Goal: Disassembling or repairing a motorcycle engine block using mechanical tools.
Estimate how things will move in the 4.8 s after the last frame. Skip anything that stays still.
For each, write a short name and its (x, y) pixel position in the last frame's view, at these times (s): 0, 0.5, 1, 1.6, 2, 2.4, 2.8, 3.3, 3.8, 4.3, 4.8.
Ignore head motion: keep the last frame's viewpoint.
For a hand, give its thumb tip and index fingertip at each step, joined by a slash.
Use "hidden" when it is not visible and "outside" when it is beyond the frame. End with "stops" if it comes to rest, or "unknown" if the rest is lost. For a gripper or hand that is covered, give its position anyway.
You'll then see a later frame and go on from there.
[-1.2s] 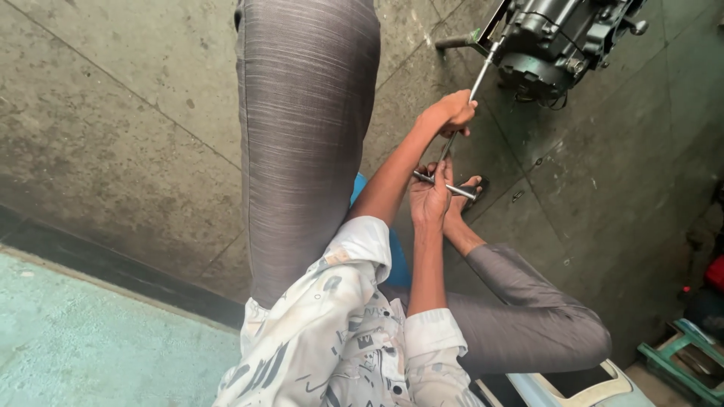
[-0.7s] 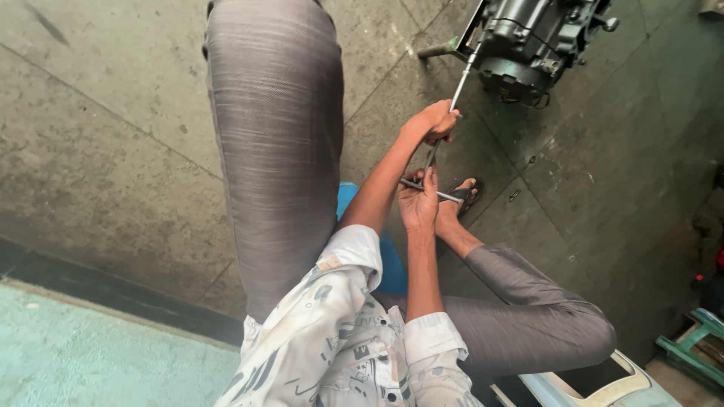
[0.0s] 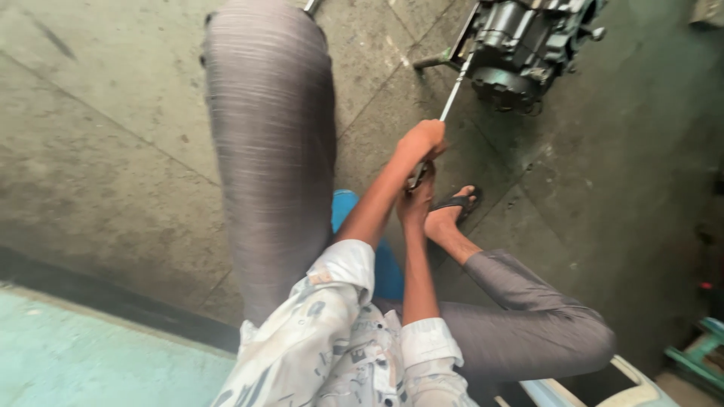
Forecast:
steel T-handle socket wrench: (441, 124) (446, 126) (441, 128) (432, 136) (432, 137) (439, 137) (436, 131) (436, 137) (433, 138) (433, 138) (435, 129)
left hand: (441, 142)/(435, 138) (446, 132)/(438, 143) (445, 126)/(438, 136) (443, 121)/(444, 132) (447, 116)/(448, 130) (448, 134)/(446, 140) (444, 129)/(444, 141) (444, 131)/(435, 145) (449, 120)/(443, 136) (450, 116)/(435, 133) (443, 129)/(433, 142)
right hand: (405, 174)/(429, 158) (438, 198)/(438, 196) (412, 198)/(429, 187) (387, 206)/(401, 192) (402, 200)/(395, 195) (384, 193)/(417, 175) (433, 207)/(437, 207) (399, 213)/(401, 206) (401, 210)/(396, 209) (406, 196)/(422, 179) (424, 204)/(447, 199)

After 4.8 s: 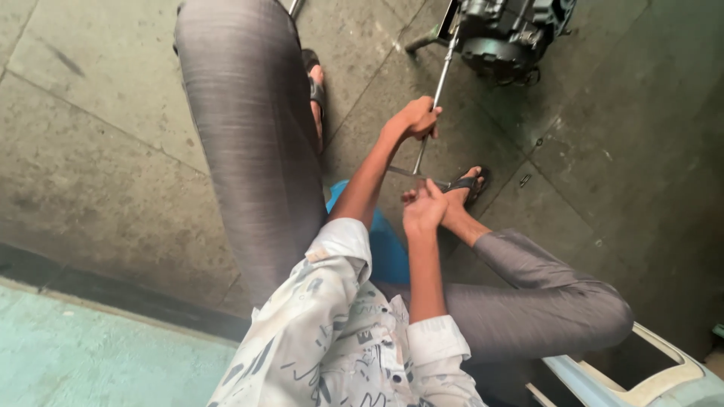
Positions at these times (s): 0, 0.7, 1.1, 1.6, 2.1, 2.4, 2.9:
steel T-handle socket wrench: (434, 109) (433, 115) (429, 123) (429, 124) (431, 131) (427, 134) (412, 134)
left hand: (442, 108)/(434, 123) (444, 102)/(443, 116) (441, 98)/(445, 115) (443, 90)/(447, 113) (445, 91)/(448, 111) (443, 89)/(448, 109) (437, 97)/(431, 119)
right hand: (432, 186)/(455, 178) (422, 193)/(438, 176) (423, 199)/(414, 200) (411, 199)/(435, 183) (391, 205)/(395, 182) (404, 209)/(397, 211) (467, 183)/(475, 173)

